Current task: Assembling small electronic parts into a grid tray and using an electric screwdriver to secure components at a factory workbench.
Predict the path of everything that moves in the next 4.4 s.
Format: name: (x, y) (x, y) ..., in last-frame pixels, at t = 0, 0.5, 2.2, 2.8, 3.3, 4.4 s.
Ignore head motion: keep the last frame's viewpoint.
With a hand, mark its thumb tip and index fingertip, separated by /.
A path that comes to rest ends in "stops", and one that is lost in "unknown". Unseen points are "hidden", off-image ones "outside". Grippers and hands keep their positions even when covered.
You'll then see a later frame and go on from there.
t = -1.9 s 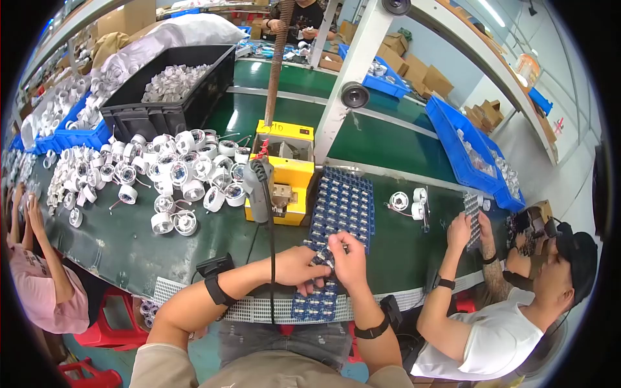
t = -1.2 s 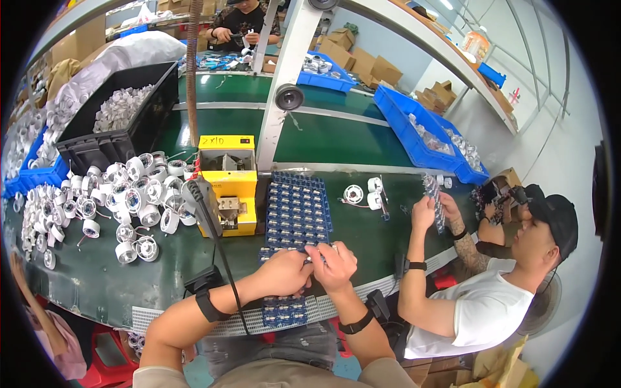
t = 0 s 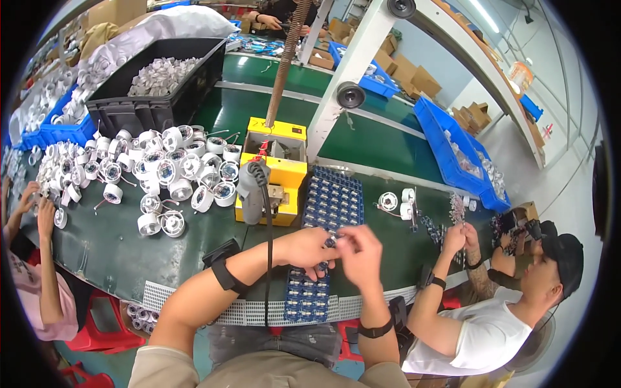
short blue circuit board strip: (331, 241) (333, 242) (321, 252) (343, 254) (363, 262) hidden
long blue circuit board panel: (308, 289) (308, 289) (308, 289) (308, 289) (308, 289) (319, 277)
left hand: (339, 253)/(337, 258) (338, 252)/(336, 256) (326, 261)/(316, 264) (335, 264)/(336, 259) (346, 260)/(353, 240) (301, 250)/(308, 247)
right hand: (340, 237)/(344, 235) (341, 236)/(348, 239) (328, 239)/(332, 248) (355, 237)/(342, 241) (385, 244)/(372, 242) (435, 221)/(436, 220)

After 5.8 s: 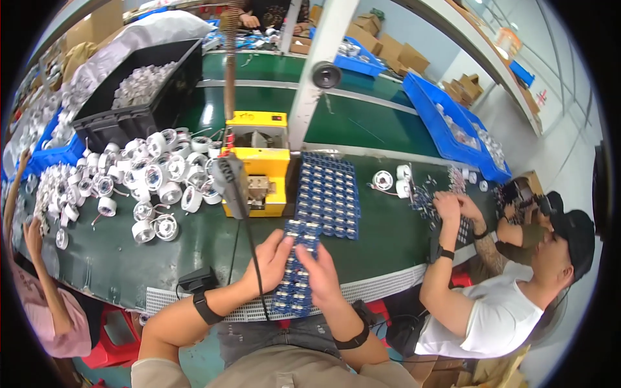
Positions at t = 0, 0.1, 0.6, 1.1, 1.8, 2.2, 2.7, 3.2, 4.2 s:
long blue circuit board panel: (296, 269) (296, 268) (302, 271) (298, 268) (270, 247) stops
narrow blue circuit board strip: hidden hidden hidden (315, 267) (303, 264) (290, 282) (291, 275) (296, 277) (298, 276)
left hand: (289, 238)/(291, 242) (289, 239)/(285, 245) (294, 244)/(292, 253) (296, 244)/(294, 246) (313, 267)/(305, 259) (315, 264)/(307, 271) (311, 268)/(303, 273) (312, 274)/(305, 276) (306, 280)/(301, 288)
right hand: (303, 244)/(299, 237) (295, 247)/(294, 239) (306, 244)/(299, 237) (314, 240)/(313, 241) (333, 241)/(319, 232) (314, 244)/(314, 243) (314, 247)/(317, 251) (328, 238)/(319, 250) (319, 235)/(311, 257)

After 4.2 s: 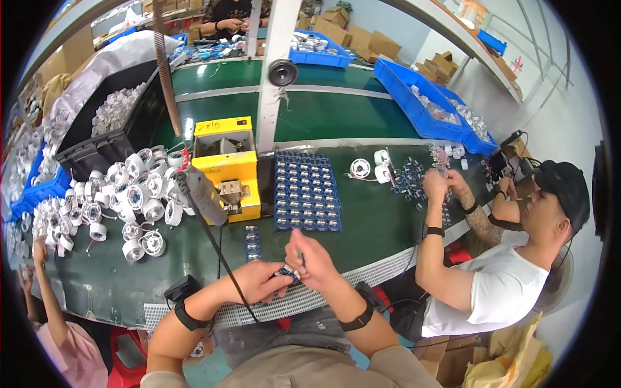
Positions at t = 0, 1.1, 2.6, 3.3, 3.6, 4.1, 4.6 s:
narrow blue circuit board strip: (284, 275) (285, 265) (283, 267) (286, 264) (276, 262) (280, 253) (282, 253)
left hand: (292, 278)/(289, 286) (295, 272)/(296, 279) (298, 279)/(288, 285) (294, 274)/(286, 268) (292, 267)/(283, 250) (286, 263)/(293, 240) (290, 263)/(287, 267)
right hand: (300, 231)/(295, 254) (311, 229)/(300, 240) (294, 245)/(297, 258) (300, 238)/(292, 247) (310, 239)/(303, 244) (378, 193)/(393, 183) (291, 240)/(294, 247)

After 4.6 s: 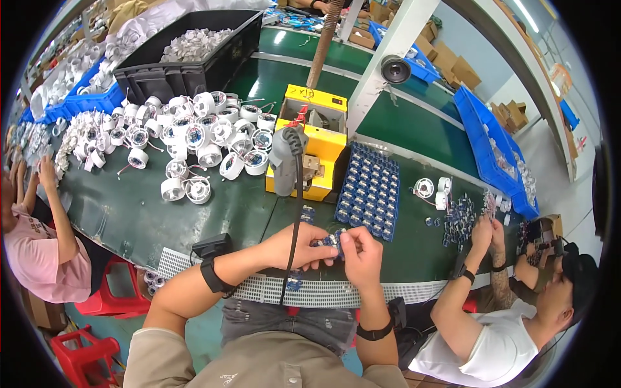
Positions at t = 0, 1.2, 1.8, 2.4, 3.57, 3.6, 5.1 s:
long blue circuit board panel: (304, 225) (304, 225) (304, 225) (305, 229) (313, 257) (312, 257) (300, 247)
narrow blue circuit board strip: (330, 242) (314, 252) (329, 263) hidden hidden hidden hidden
left hand: (335, 255)/(328, 258) (318, 265)/(299, 258) (339, 270)/(340, 250) (307, 242)/(289, 228) (321, 233)/(314, 240) (321, 233)/(313, 241) (292, 206)/(301, 219)
right hand: (343, 234)/(343, 241) (317, 238)/(320, 241) (349, 239)/(325, 239) (428, 212)/(445, 207) (336, 240)/(332, 237) (334, 240)/(330, 238) (342, 187)/(353, 164)

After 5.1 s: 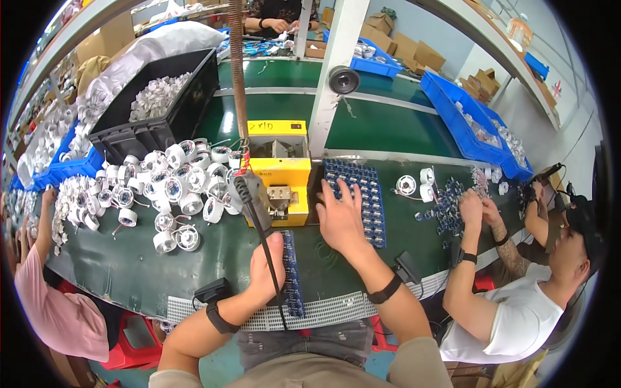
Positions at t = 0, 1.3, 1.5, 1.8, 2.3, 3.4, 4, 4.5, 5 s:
long blue circuit board panel: (291, 274) (292, 276) (295, 278) (291, 276) (286, 274) (280, 264) (276, 268) (253, 293) (299, 295)
left hand: (276, 236)/(289, 245) (280, 241)/(288, 259) (284, 246)/(291, 260) (282, 241)/(287, 254) (268, 242)/(283, 253) (249, 226)/(272, 248) (276, 211)/(292, 231) (283, 255)/(282, 259) (328, 289)/(320, 285)
right hand: (322, 206)/(328, 181) (297, 278)/(295, 274) (301, 276)/(299, 273) (299, 276)/(299, 270) (294, 283)/(294, 278) (293, 295)/(298, 288) (356, 345)/(355, 344) (344, 329)/(340, 326) (349, 287)/(347, 282)

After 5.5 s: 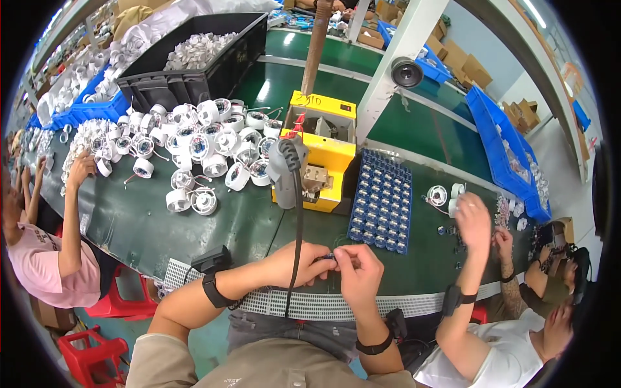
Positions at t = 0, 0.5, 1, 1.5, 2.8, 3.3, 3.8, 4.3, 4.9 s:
long blue circuit board panel: (310, 264) (317, 269) (302, 277) (312, 270) (329, 272) (315, 263) (310, 260) (322, 264) (330, 270)
left hand: (334, 264)/(330, 269) (335, 270)/(327, 279) (332, 277)/(325, 281) (333, 270)/(328, 279) (325, 272)/(325, 280) (318, 270)/(319, 274) (319, 267)/(322, 270) (323, 270)/(324, 272) (329, 274)/(333, 276)
right hand: (339, 251)/(341, 252) (340, 257)/(340, 259) (337, 257)/(335, 258) (355, 251)/(358, 253) (343, 254)/(348, 258) (323, 257)/(329, 260) (358, 238)/(350, 247) (325, 260)/(331, 257) (344, 254)/(339, 256)

